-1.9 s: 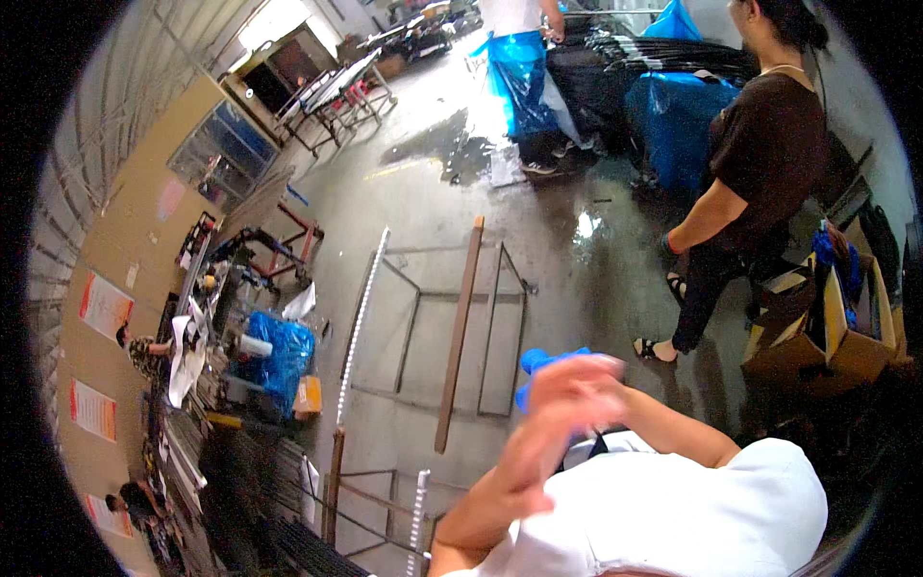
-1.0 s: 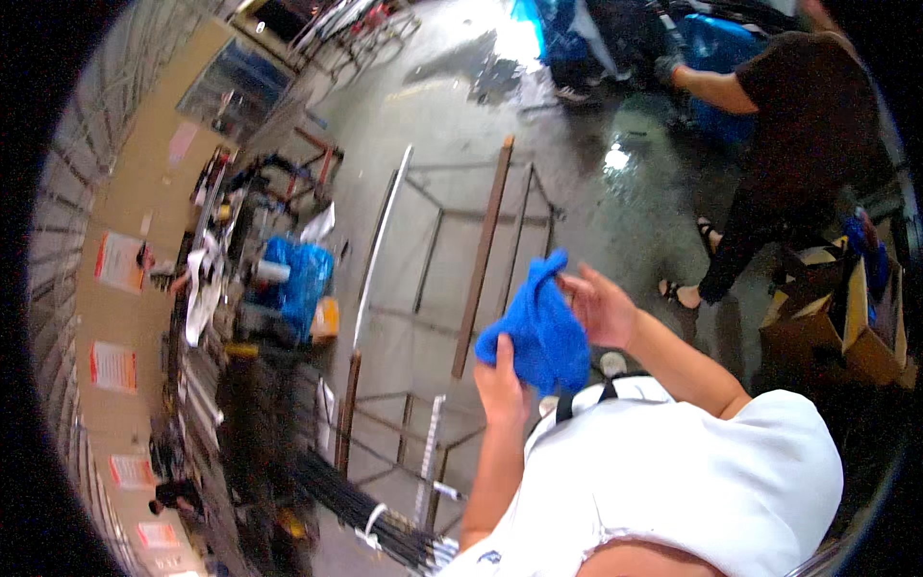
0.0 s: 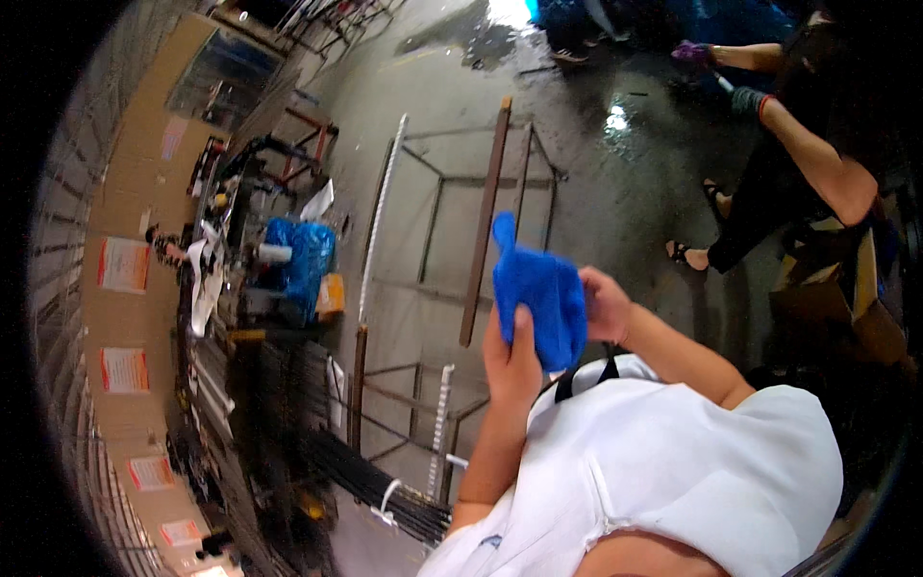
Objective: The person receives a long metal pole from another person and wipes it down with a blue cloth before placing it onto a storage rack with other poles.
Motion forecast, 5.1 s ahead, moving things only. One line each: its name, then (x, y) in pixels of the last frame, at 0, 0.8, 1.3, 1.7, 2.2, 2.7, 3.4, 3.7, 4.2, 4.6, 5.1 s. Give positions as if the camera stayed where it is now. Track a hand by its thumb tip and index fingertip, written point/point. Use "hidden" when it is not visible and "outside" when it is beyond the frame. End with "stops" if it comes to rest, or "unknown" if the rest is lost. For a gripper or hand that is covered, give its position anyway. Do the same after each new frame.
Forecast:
blue cloth: (541, 300) (565, 316) (655, 330) (678, 318) (575, 275) (547, 349) (445, 294) (425, 193) (384, 194) (460, 348) (388, 110)
black pole with white band: hidden (794, 90) (794, 90) (552, 117) (423, 193) (286, 276) (421, 206) (450, 271) (443, 318) (441, 295) (448, 440)
left hand: (512, 310)/(515, 291) (659, 345)/(676, 300) (671, 217)/(690, 208) (631, 135)/(638, 133) (528, 266)/(518, 260) (393, 317)/(402, 319) (503, 413)/(485, 425) (519, 500)/(514, 512) (555, 486)/(551, 494) (506, 451)/(475, 449) (558, 548)/(552, 552)
right hand: (572, 272)/(536, 285) (578, 303)/(560, 310) (614, 317)/(611, 285) (649, 332)/(641, 313) (538, 277)/(535, 272) (512, 347)/(518, 347) (430, 272)/(429, 280) (416, 162)/(408, 167) (352, 155)/(364, 176) (432, 321)/(433, 331) (365, 133)/(364, 152)

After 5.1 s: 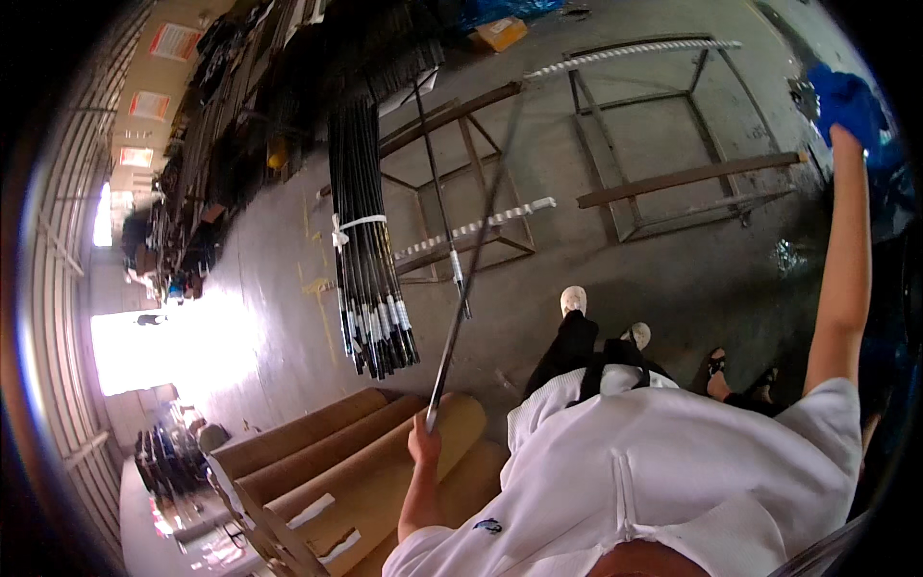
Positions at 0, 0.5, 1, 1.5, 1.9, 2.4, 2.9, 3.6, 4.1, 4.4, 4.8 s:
blue cloth: (845, 105) (668, 258) (650, 261) (670, 208) (675, 333) (757, 420) (772, 421) (768, 389) (740, 374) (734, 363) (755, 378)
black pole with white band: (477, 245) (435, 199) (434, 195) (416, 188) (463, 174) stops
left hand: (436, 421)/(427, 418) (473, 294)/(457, 300) (479, 293)/(453, 284) (491, 308)/(483, 302) (511, 324)/(585, 317) unknown
right hand: (813, 71)/(794, 69) (680, 215)/(660, 218) (649, 237)/(650, 233) (666, 202)/(645, 209) (702, 288)/(660, 291) (771, 386)/(762, 377) (793, 386)/(789, 381) (790, 364)/(787, 345) (748, 360)/(742, 332) (726, 357)/(727, 329) (745, 374)/(745, 351)

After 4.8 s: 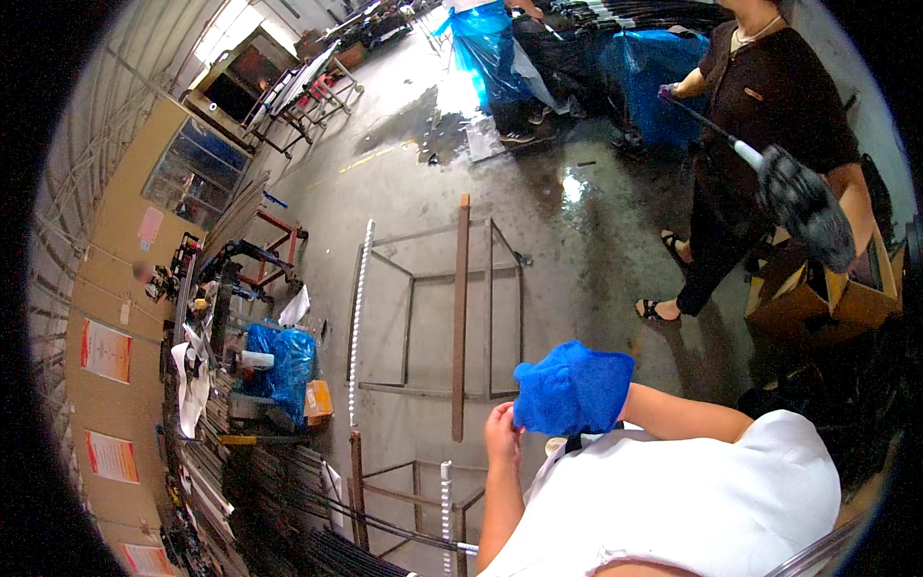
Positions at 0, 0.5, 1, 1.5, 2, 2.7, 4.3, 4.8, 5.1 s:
blue cloth: (573, 389) (613, 375) (648, 353) (452, 390) (411, 414) (340, 293) (513, 417) (504, 428) (472, 447)
black pole with white band: (699, 117) (699, 117) (460, 285) (420, 294) (393, 389) (399, 418) (397, 541) (389, 533) (391, 536)
left hand: (511, 405)/(514, 402) (569, 342)/(577, 333) (566, 274)/(574, 276) (499, 411)/(487, 408) (527, 529)/(517, 541) (565, 562)/(572, 575) (498, 546)/(504, 553) (497, 537)/(488, 546) (513, 537)/(509, 541)
right hand: (559, 407)/(545, 400) (596, 383)/(579, 372) (648, 327)/(627, 337) (457, 395)/(452, 398) (380, 369)/(387, 381) (299, 242)/(305, 262) (505, 395)/(500, 398) (496, 407)/(490, 411) (479, 424)/(467, 432)

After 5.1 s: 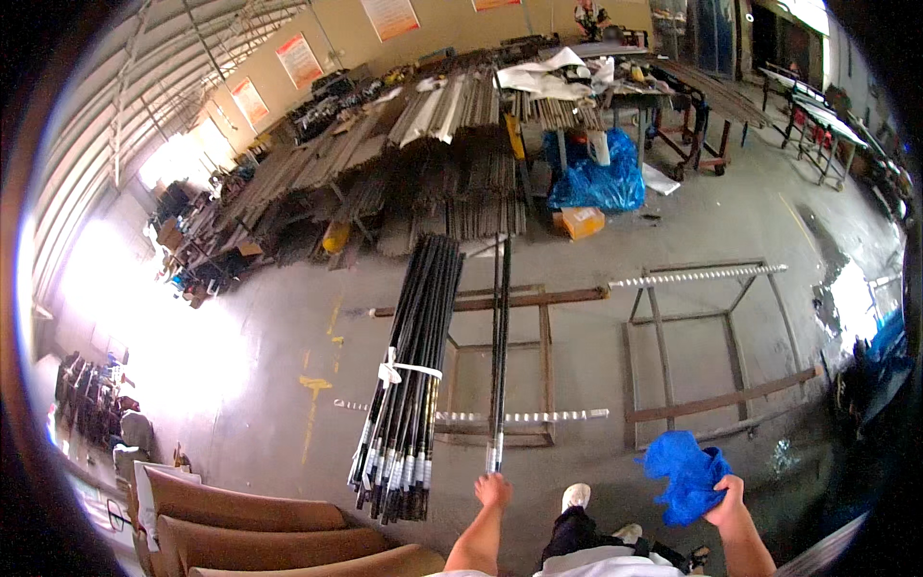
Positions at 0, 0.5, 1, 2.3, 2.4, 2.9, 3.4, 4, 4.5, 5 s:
blue cloth: (687, 475) (742, 460) (748, 511) (755, 554) (753, 553) (730, 552) (736, 560) outside outside (769, 532)
black pole with white band and gold lettering: hidden hidden hidden hidden hidden hidden hidden hidden (852, 453) (869, 379)
left hand: (507, 484)/(497, 478) (538, 494)/(534, 490) (600, 487)/(600, 485) (617, 503)/(612, 501) (619, 505)/(614, 503) (623, 521)/(618, 518) (657, 503)/(654, 501) unknown
right hand: (722, 484)/(699, 465) (768, 486)/(751, 457) (772, 529)/(765, 494) (757, 571)/(758, 535) (753, 573)/(754, 537) (735, 571)/(728, 540) outside/(738, 547) outside/(743, 571) outside/(780, 562) (775, 524)/(764, 521)

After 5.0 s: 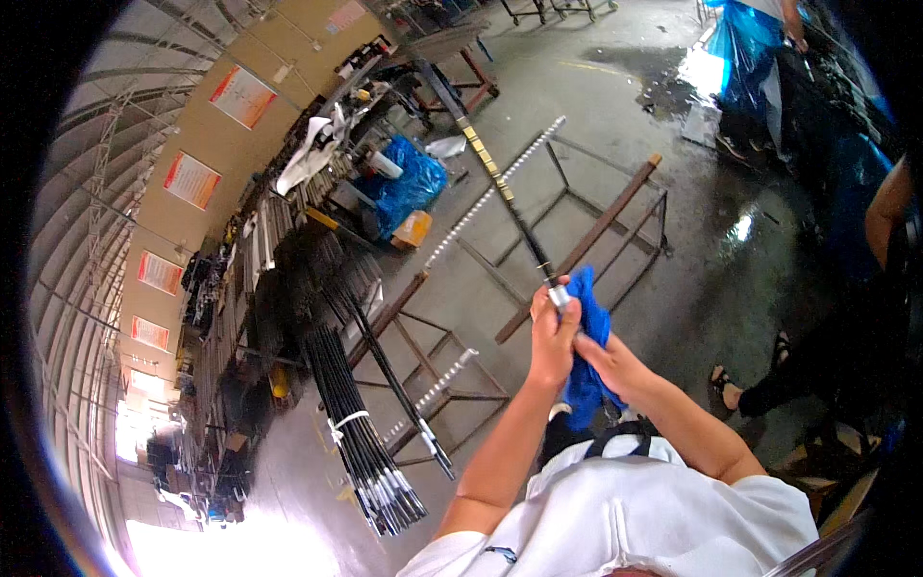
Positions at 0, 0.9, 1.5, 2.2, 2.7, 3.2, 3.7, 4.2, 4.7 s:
blue cloth: (588, 351) (592, 298) (592, 249) (608, 129) (518, 362) (580, 170) (529, 234) (598, 341) hidden
black pole with white band and gold lettering: (490, 166) (527, 190) (586, 289) (596, 270) (533, 204) (539, 320) (389, 388) (368, 387) (374, 387)
left hand: (569, 299)/(565, 285) (561, 323)/(550, 319) (515, 456)/(501, 460) (503, 522)/(497, 529) (529, 400)/(521, 396) (482, 534)/(474, 530) (474, 507)/(471, 518) (437, 446)/(436, 456) (459, 449)/(437, 455)
right hand: (578, 342)/(571, 345) (593, 307)/(574, 307) (605, 202)/(599, 212) (642, 67)/(616, 86) (512, 331)/(514, 340) (564, 126)/(573, 142) (523, 206)/(522, 219) (584, 298)/(587, 311) unknown

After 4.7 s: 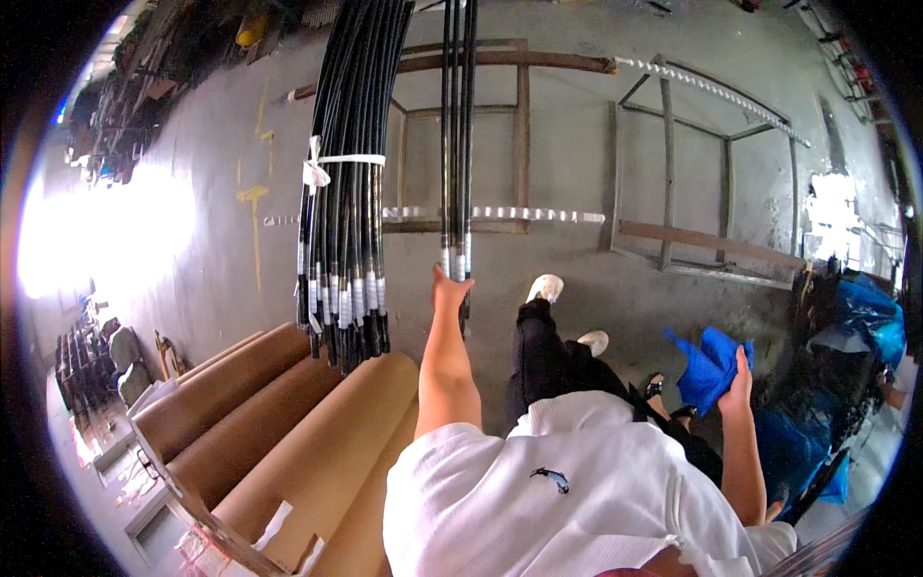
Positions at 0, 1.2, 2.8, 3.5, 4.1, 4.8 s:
blue cloth: hidden (688, 372) (672, 360) (677, 410) (686, 458) (718, 466)
black pole with white band: hidden hidden hidden (794, 519) (794, 519) (832, 458)
left hand: (470, 281)/(434, 264) (438, 309)/(451, 306) (455, 332)/(459, 336) (572, 227)/(569, 224) (739, 465)/(735, 459) (795, 443)/(792, 435)

